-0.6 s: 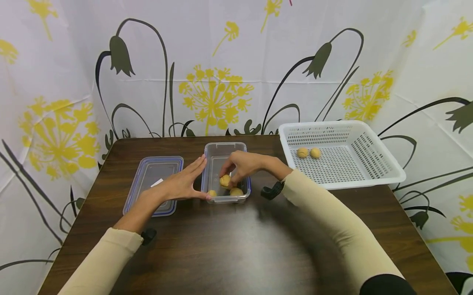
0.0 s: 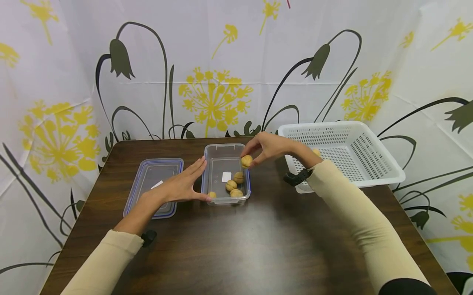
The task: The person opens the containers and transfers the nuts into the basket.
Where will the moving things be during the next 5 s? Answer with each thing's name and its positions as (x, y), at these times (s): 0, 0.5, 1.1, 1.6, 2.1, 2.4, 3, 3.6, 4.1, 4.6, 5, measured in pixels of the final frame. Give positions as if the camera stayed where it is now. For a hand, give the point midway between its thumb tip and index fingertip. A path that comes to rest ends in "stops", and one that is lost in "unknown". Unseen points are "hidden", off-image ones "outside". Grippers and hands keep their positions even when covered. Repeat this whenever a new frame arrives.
walnut: (247, 161) (278, 143) (312, 138) (321, 182) stops
right hand: (237, 163) (268, 145) (302, 140) (313, 144) (306, 145) (302, 143) (287, 138) (256, 151) (233, 171) (228, 188) (226, 193)

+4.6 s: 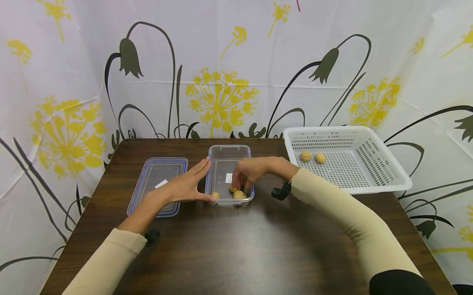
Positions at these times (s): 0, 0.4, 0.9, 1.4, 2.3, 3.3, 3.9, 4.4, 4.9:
walnut: (239, 195) (238, 195) (238, 194) (235, 188) (252, 166) (303, 139) (317, 143) (314, 149) (310, 153)
right hand: (232, 189) (230, 194) (229, 195) (226, 187) (244, 166) (293, 140) (307, 144) (304, 149) (303, 150)

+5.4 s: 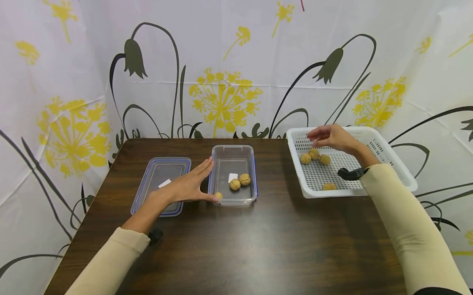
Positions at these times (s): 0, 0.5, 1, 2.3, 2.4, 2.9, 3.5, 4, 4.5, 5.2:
walnut: (218, 196) (218, 196) (218, 196) (218, 196) (218, 196) (218, 196) (217, 196) (218, 194) (224, 185) (242, 170)
right hand: (299, 142) (272, 145) (239, 167) (212, 195) (213, 194) (210, 196) (209, 197) (211, 194) (216, 184) (233, 169)

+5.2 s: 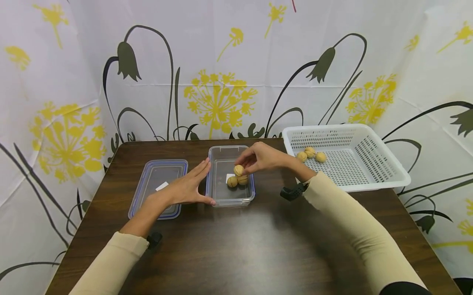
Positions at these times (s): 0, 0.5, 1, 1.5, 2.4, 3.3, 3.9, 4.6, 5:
walnut: (239, 170) (260, 159) (284, 150) (307, 146) (312, 159) (312, 164) stops
right hand: (231, 170) (252, 160) (274, 150) (297, 146) (302, 160) (297, 151) (278, 147) (241, 156) (229, 164)

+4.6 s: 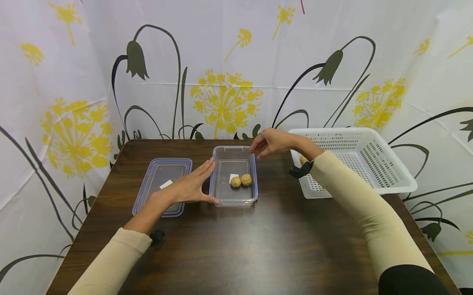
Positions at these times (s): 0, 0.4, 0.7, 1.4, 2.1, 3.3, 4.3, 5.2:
walnut: (236, 182) (236, 182) (236, 182) (234, 182) (232, 184) (249, 163) (291, 150) (318, 149)
right hand: (246, 157) (233, 164) (228, 170) (227, 177) (224, 184) (241, 164) (282, 151) (308, 150)

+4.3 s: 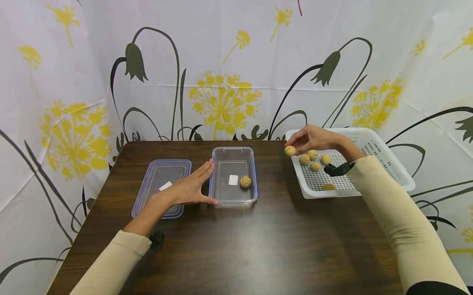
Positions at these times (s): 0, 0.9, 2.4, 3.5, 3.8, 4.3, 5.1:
walnut: (290, 151) (317, 149) (319, 162) stops
right hand: (281, 152) (307, 151) (307, 152) (262, 148) (248, 153) (234, 163) (234, 177)

